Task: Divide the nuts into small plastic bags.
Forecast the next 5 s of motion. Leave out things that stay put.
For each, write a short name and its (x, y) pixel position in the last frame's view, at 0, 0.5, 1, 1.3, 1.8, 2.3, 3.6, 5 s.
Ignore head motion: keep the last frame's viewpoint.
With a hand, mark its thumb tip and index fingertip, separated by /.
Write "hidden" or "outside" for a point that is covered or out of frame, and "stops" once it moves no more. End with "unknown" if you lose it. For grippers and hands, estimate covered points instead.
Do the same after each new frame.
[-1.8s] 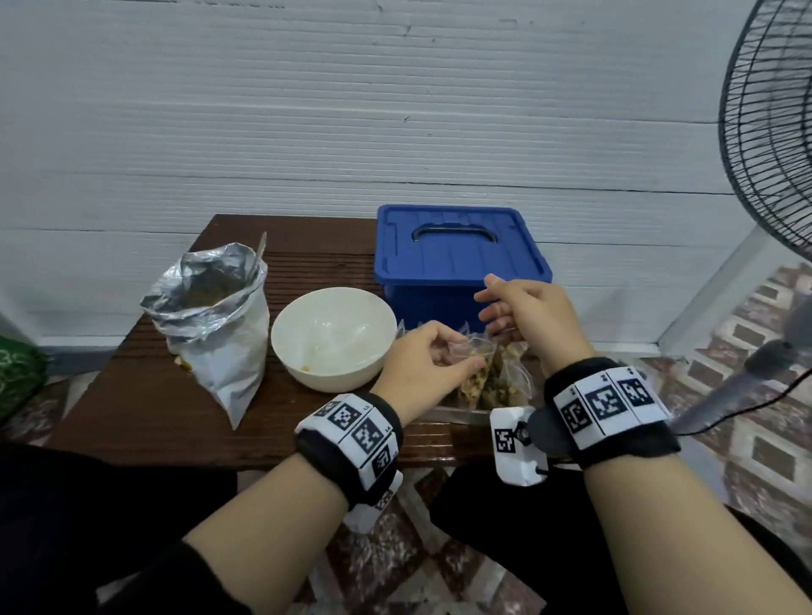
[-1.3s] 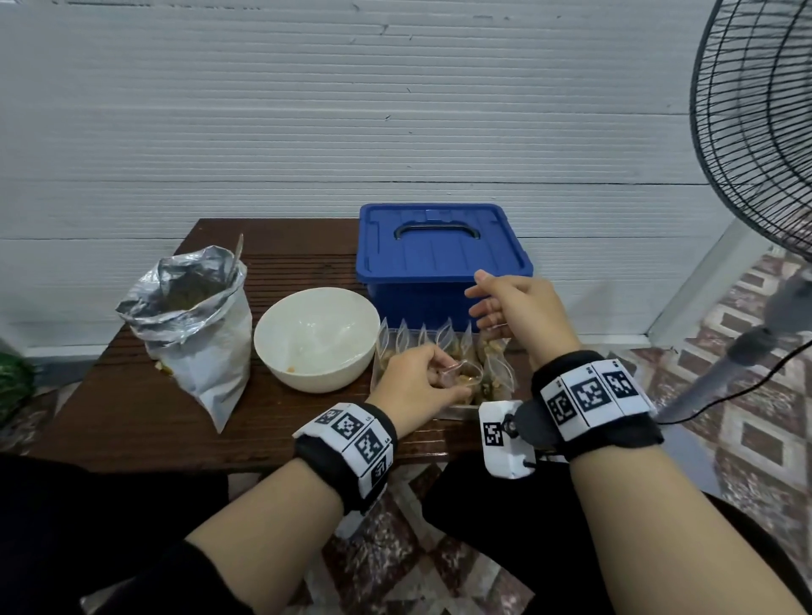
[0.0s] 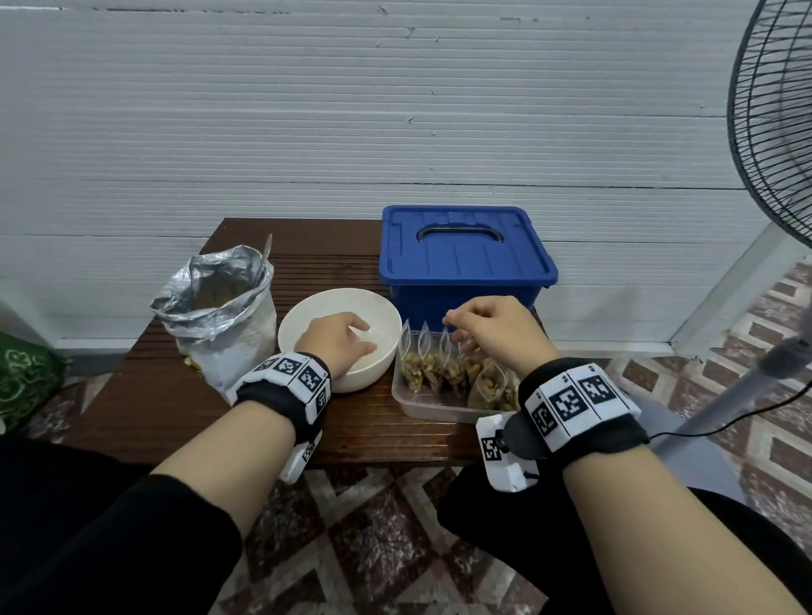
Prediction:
metal spoon: (266, 254) (266, 254) (266, 254) (266, 254) (266, 254) (266, 254) hidden (248, 277)
small clear plastic bag: hidden (355, 342) (347, 307) (376, 282) (418, 293) (418, 305) (230, 228) (183, 273)
left hand: (375, 346)/(365, 330) (360, 331)/(348, 331) (330, 294)/(334, 287) (347, 272)/(351, 259) (380, 274)/(384, 275) (453, 340)/(422, 252) (271, 242)/(252, 206) (220, 286)/(209, 250)
right hand: (447, 310)/(444, 327) (449, 312)/(440, 324) (442, 313)/(436, 324) (433, 300)/(430, 311) (437, 286)/(437, 306) (432, 293)/(433, 314) (328, 255)/(322, 261) (247, 266)/(235, 279)

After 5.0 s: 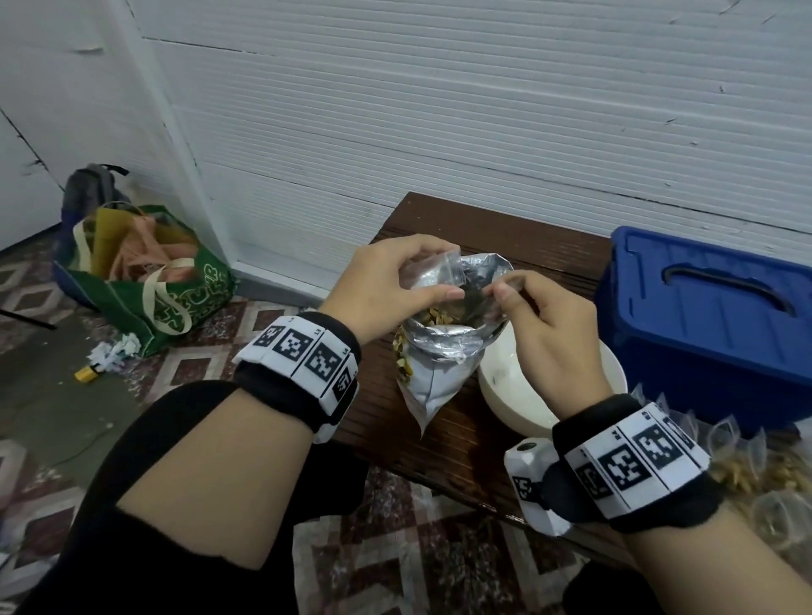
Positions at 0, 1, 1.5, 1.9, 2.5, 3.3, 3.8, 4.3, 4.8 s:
metal spoon: (488, 293) (531, 257) (514, 230) (543, 247) (486, 291) (516, 294) (539, 273) (517, 271) (522, 239)
small clear plastic bag: (426, 271) (423, 276) (435, 256) (419, 246) (427, 249) (421, 256) (426, 280) (439, 288) (434, 263)
left hand: (462, 298)/(456, 252) (458, 310)/(452, 262) (476, 274)/(459, 258) (452, 256)/(441, 255) (465, 259)/(449, 259) (451, 274)/(440, 252) (461, 313)/(450, 274) (481, 324)/(469, 277) (464, 283)/(448, 261)
right hand: (500, 285)/(482, 295) (601, 226)/(580, 224) (586, 201)/(565, 197) (616, 213)/(598, 214) (499, 283)/(480, 285) (582, 267)/(561, 263) (622, 247)/(598, 242) (585, 242)/(563, 241) (594, 216)/(575, 208)

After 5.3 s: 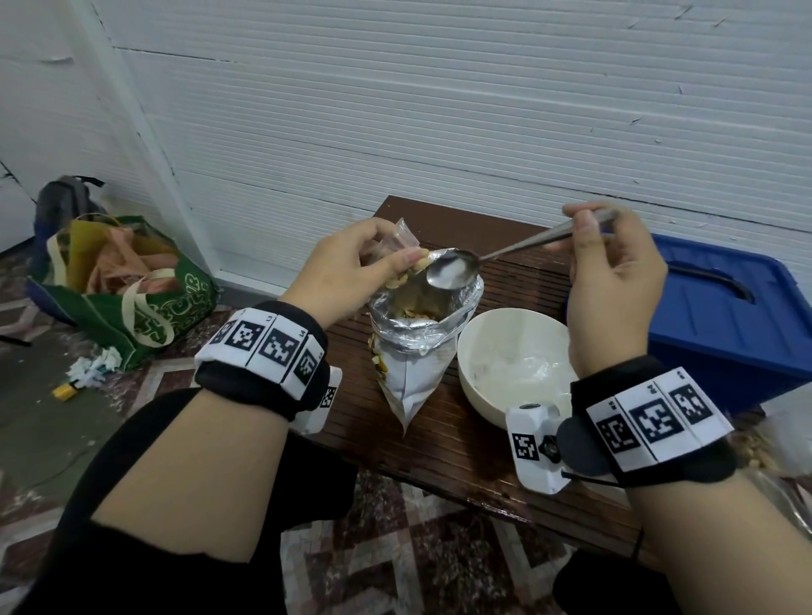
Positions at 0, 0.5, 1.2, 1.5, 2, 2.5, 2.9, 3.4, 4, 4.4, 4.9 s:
metal spoon: (518, 246) (457, 292) (508, 270) (535, 239) (499, 241) (491, 233) (482, 209) (540, 202) (464, 289) (472, 281) (482, 270)
small clear plastic bag: (393, 249) (399, 249) (395, 248) (394, 256) (414, 271) (416, 270) (418, 252) (393, 225) (415, 228) (517, 259) (663, 387)
left hand: (419, 255)/(410, 249) (424, 258)/(430, 243) (416, 257)/(419, 239) (422, 272)/(421, 257) (445, 298)/(435, 260) (461, 303)/(444, 254) (457, 276)/(440, 243) (424, 242)/(413, 222) (440, 229)/(437, 201) (541, 238)/(536, 208) (670, 369)/(651, 347)
right hand: (585, 216)/(567, 215) (467, 284)/(451, 287) (572, 232)/(548, 238) (609, 192)/(583, 196) (557, 195)/(532, 203) (551, 184)/(525, 195) (535, 162)/(517, 165) (621, 146)/(598, 149) (485, 251)/(483, 255) (607, 203)/(580, 225) (795, 315)/(759, 324)

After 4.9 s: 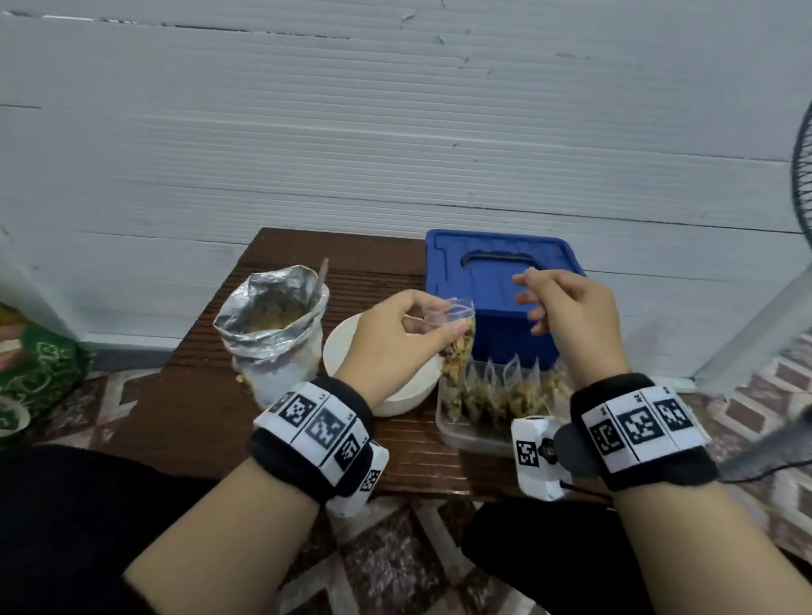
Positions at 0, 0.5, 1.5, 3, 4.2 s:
small clear plastic bag: (454, 340) (514, 399) (507, 406) stops
small clear plastic bag: hidden hidden hidden (447, 300) (456, 315)
left hand: (461, 326)/(449, 313) (520, 386)/(500, 370) (420, 335)/(410, 328) (409, 274)/(403, 267) (501, 353)/(483, 295)
right hand: (530, 270)/(513, 281) (562, 301)/(546, 311) (509, 288)/(503, 304) (468, 309)/(466, 319) (486, 299)/(478, 313)

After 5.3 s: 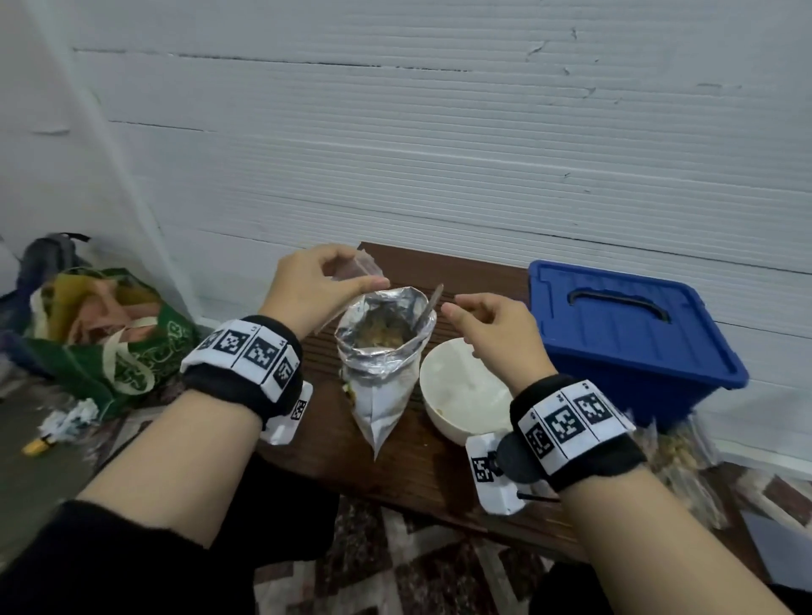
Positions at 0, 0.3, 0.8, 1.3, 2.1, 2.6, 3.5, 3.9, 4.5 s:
metal spoon: (429, 308) (416, 318) (411, 322) (420, 331) (460, 279) (429, 283) (431, 265) (389, 316) (408, 317)
small clear plastic bag: (354, 269) (355, 288) (364, 292) (360, 286) (357, 297) (375, 305) (339, 267) (356, 282) (353, 285)
left hand: (391, 289)/(377, 273) (390, 309)/(373, 285) (401, 310)/(387, 284) (394, 299)/(381, 279) (387, 324)/(380, 289) (409, 323)/(398, 297) (360, 280)/(348, 262) (377, 303)/(366, 278) (376, 307)/(368, 280)
right hand: (441, 304)/(448, 300) (422, 290)/(423, 299) (422, 304)/(416, 304) (455, 290)/(439, 307) (511, 237)/(491, 256) (472, 243)/(454, 266) (478, 216)/(461, 222) (394, 300)/(388, 304) (415, 298)/(405, 311)

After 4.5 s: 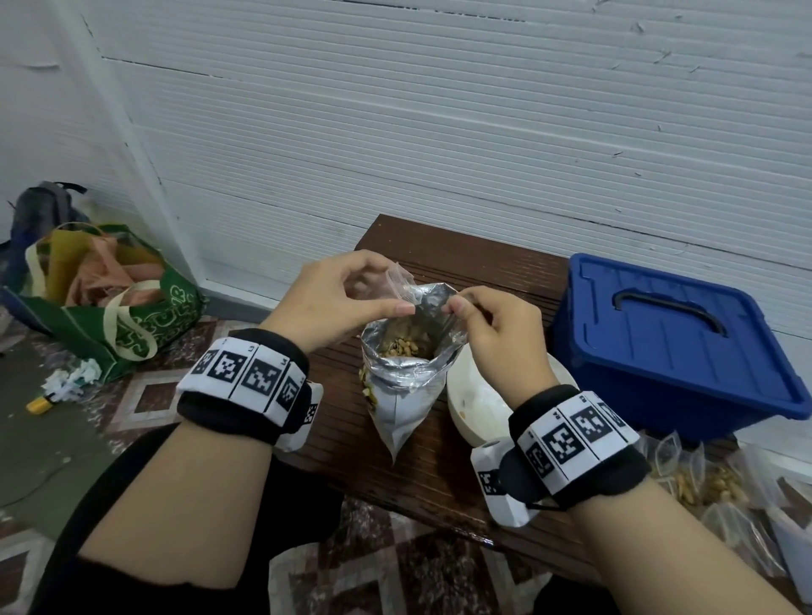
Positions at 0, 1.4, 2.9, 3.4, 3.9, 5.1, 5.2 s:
metal spoon: (444, 322) (494, 270) (421, 321) (450, 326) (503, 277) (511, 228) (518, 237)
small clear plastic bag: (386, 284) (394, 302) (390, 272) (389, 272) (377, 285) (379, 266) (376, 264)
left hand: (414, 315)/(401, 278) (420, 332)/(412, 290) (407, 287)/(404, 276) (411, 289)/(406, 276) (408, 310)/(399, 280) (408, 279)/(393, 272) (404, 273)/(391, 269)
right hand: (454, 302)/(442, 316) (563, 217)/(539, 245) (429, 305)/(420, 309) (485, 280)/(468, 300) (577, 229)/(548, 247) (597, 179)/(569, 183) (599, 187)/(574, 191)

